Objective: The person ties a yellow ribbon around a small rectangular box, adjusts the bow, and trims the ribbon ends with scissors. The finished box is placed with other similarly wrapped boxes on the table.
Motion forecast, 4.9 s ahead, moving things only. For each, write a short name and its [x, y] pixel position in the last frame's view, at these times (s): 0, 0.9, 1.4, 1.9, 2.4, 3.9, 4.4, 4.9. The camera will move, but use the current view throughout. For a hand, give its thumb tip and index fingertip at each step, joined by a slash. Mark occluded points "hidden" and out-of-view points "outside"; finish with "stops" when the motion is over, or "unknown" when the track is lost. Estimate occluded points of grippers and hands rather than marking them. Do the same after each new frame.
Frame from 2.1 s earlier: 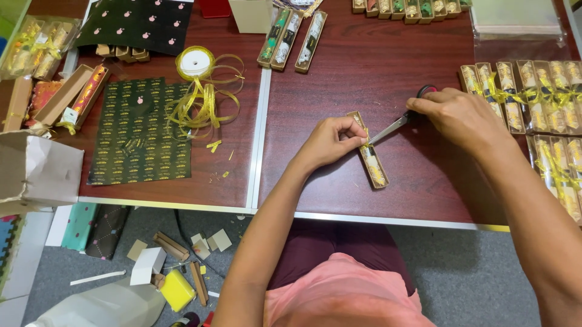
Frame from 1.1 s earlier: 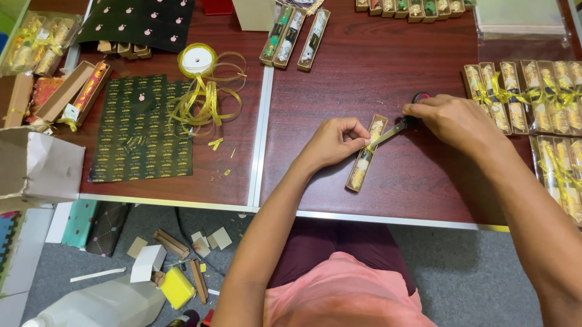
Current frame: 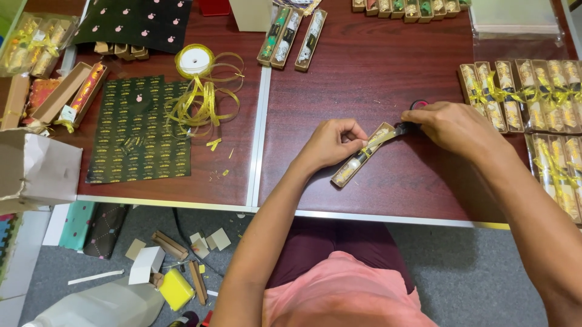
scissors with black and pink handles: [400, 129] [401, 129] [325, 94] [222, 145] [230, 144] stops
small rectangular box with yellow ribbon: [363, 155] [363, 155] [362, 157] [363, 154] [365, 154] [365, 144] [364, 143] [369, 147]
left hand: [365, 143]/[366, 144] [364, 142]/[366, 143] [361, 143]/[358, 144] [362, 143]/[364, 138] [363, 143]/[365, 139] [360, 137]/[362, 132] [359, 136]/[363, 129] [356, 138]/[359, 124]
right hand: [424, 123]/[403, 115] [424, 123]/[407, 114] [347, 115]/[339, 85] [240, 147]/[240, 154] [373, 145]/[370, 141] [369, 144]/[368, 139] [373, 141]/[371, 138] [377, 146]/[374, 144]

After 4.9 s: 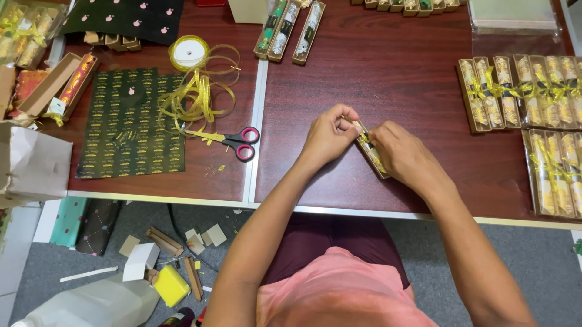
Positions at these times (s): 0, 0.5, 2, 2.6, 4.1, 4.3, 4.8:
small rectangular box with yellow ribbon: [367, 144] [367, 143] [370, 144] [365, 136] [446, 103] [455, 96] [456, 92]
left hand: [355, 134]/[358, 120] [356, 132]/[357, 122] [359, 129]/[363, 121] [363, 158]/[356, 134] [365, 164]/[373, 149] [365, 166]/[371, 154] [365, 166]/[369, 155]
right hand: [376, 143]/[373, 140] [378, 147]/[376, 143] [395, 148]/[394, 141] [391, 143]/[392, 129] [436, 134]/[455, 136] [446, 127]/[464, 130] [441, 120]/[472, 125]

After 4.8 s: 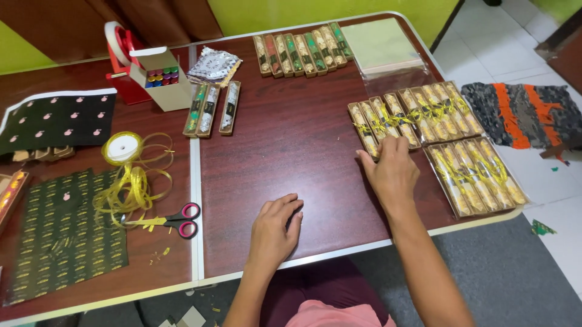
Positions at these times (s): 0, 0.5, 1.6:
small rectangular box with yellow ribbon: [364, 130] [373, 141] [373, 141]
left hand: [300, 214]/[302, 203] [299, 219]/[304, 203] [273, 96]/[269, 73]
right hand: [359, 156]/[383, 154] [329, 182]/[338, 171] [284, 97]/[282, 82]

